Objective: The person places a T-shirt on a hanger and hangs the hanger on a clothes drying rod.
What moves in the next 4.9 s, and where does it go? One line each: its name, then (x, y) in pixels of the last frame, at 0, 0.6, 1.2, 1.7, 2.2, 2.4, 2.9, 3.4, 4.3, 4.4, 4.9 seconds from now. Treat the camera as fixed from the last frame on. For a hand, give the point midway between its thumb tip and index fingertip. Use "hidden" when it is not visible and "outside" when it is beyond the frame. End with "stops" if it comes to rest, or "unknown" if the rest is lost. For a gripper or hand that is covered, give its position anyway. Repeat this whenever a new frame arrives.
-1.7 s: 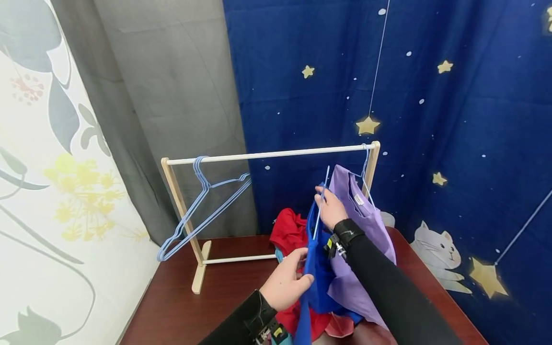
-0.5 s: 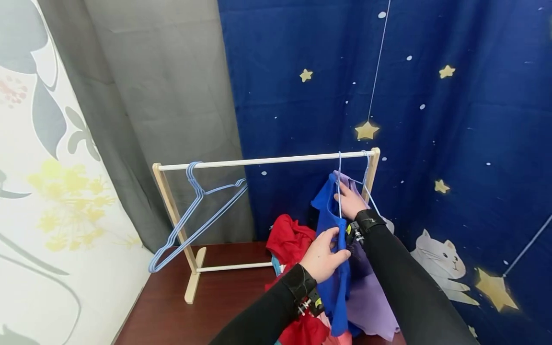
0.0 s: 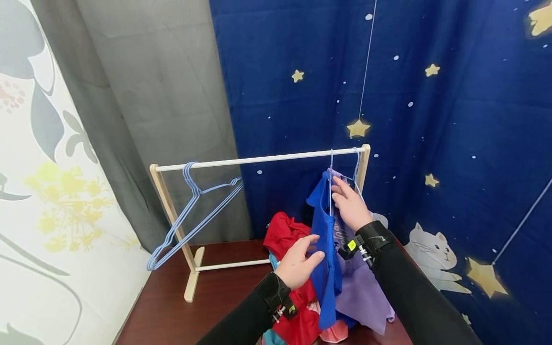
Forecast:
left hand: (325, 245) (274, 257) (233, 257) (210, 239) (185, 223) (184, 222) (182, 228) (189, 230) (202, 240) (201, 238) (198, 247)
right hand: (338, 185) (301, 218) (303, 246) (307, 248) (309, 250) (310, 251) (311, 252) (310, 253) (306, 257) stops

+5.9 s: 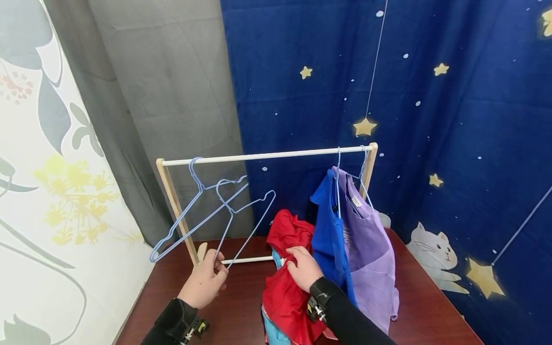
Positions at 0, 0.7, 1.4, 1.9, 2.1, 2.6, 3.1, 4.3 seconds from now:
light blue wire hanger: (241, 221) (256, 228) (258, 230) (255, 233) (255, 234) (256, 236) (255, 235) (267, 246)
left hand: (229, 265) (241, 269) (244, 269) (243, 272) (243, 274) (242, 276) (243, 276) (248, 289)
right hand: (292, 255) (279, 256) (288, 244) (297, 235) (297, 240) (294, 240) (301, 234) (305, 217)

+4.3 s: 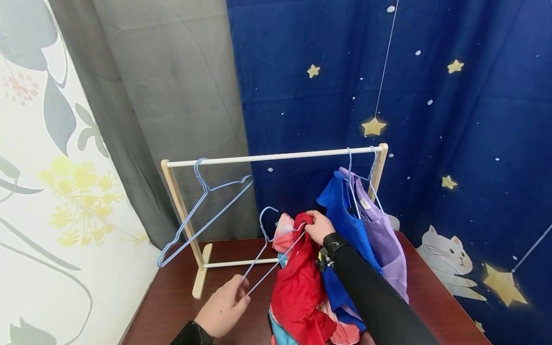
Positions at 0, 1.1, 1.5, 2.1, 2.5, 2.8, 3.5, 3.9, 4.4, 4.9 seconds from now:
light blue wire hanger: (273, 249) (281, 240) (286, 237) (292, 236) (294, 237) (295, 236) (299, 235) (299, 231) (297, 232) (295, 235)
left hand: (253, 293) (271, 280) (279, 274) (288, 269) (280, 262) (279, 270) (272, 284) (261, 287) (276, 265) (288, 255)
right hand: (311, 219) (298, 221) (298, 218) (296, 225) (302, 221) (304, 221) (311, 218) (311, 216) (302, 222) (299, 227)

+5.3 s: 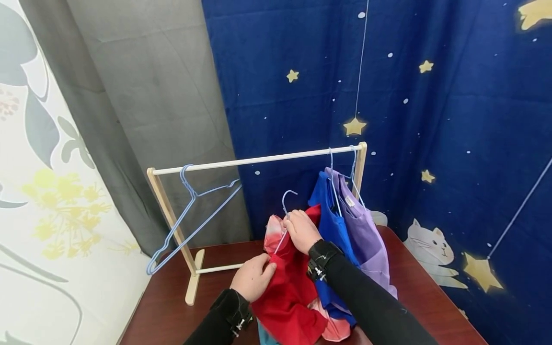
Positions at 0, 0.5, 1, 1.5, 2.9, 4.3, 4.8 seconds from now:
red T-shirt: (285, 285) (285, 284) (285, 283) (283, 283) (296, 262) (313, 254) (310, 250)
light blue wire hanger: (285, 233) (285, 231) (287, 231) (283, 235) (301, 204) (323, 189) (321, 187)
left hand: (277, 265) (272, 269) (272, 271) (267, 280) (298, 274) (337, 247) (317, 252)
right hand: (289, 223) (299, 216) (311, 212) (321, 207) (303, 188) (325, 194) (326, 191)

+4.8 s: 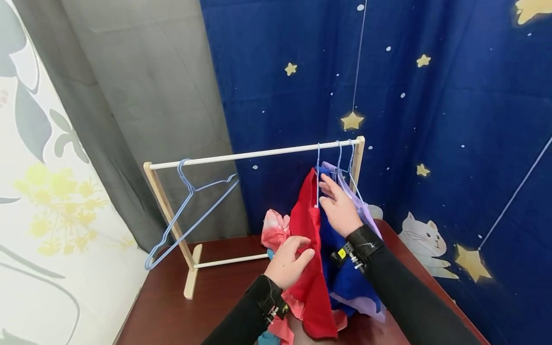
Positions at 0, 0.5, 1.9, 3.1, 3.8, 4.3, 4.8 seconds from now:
coral pink T-shirt: (277, 249) (277, 249) (277, 249) (277, 249) (277, 249) (272, 274) (275, 276)
light blue wire hanger: hidden hidden (201, 201) (207, 196) (231, 228) (245, 238) (248, 242)
left hand: (316, 246) (283, 255) (173, 226) (207, 229) (226, 268) (239, 274) (241, 277)
right hand: (325, 186) (280, 214) (300, 236) (298, 244) (279, 244) (274, 256) (279, 254)

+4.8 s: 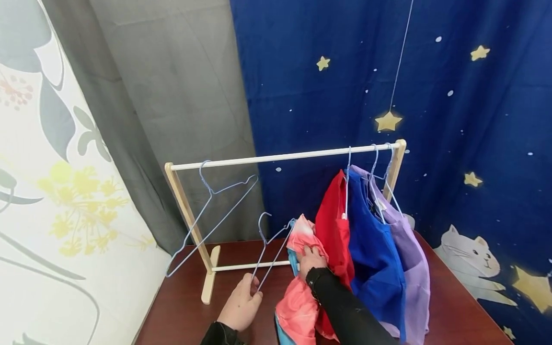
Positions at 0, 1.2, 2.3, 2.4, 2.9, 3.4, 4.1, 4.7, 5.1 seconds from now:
light blue wire hanger: (271, 250) (276, 261) (292, 256) (292, 254) (293, 251) (295, 243) (296, 247) (299, 249) (303, 236)
left hand: (264, 289) (264, 304) (286, 291) (287, 291) (290, 287) (294, 281) (299, 279) (299, 287) (278, 297)
right hand: (303, 263) (319, 222) (317, 222) (313, 224) (303, 236) (304, 230) (300, 238) (306, 231) (316, 218)

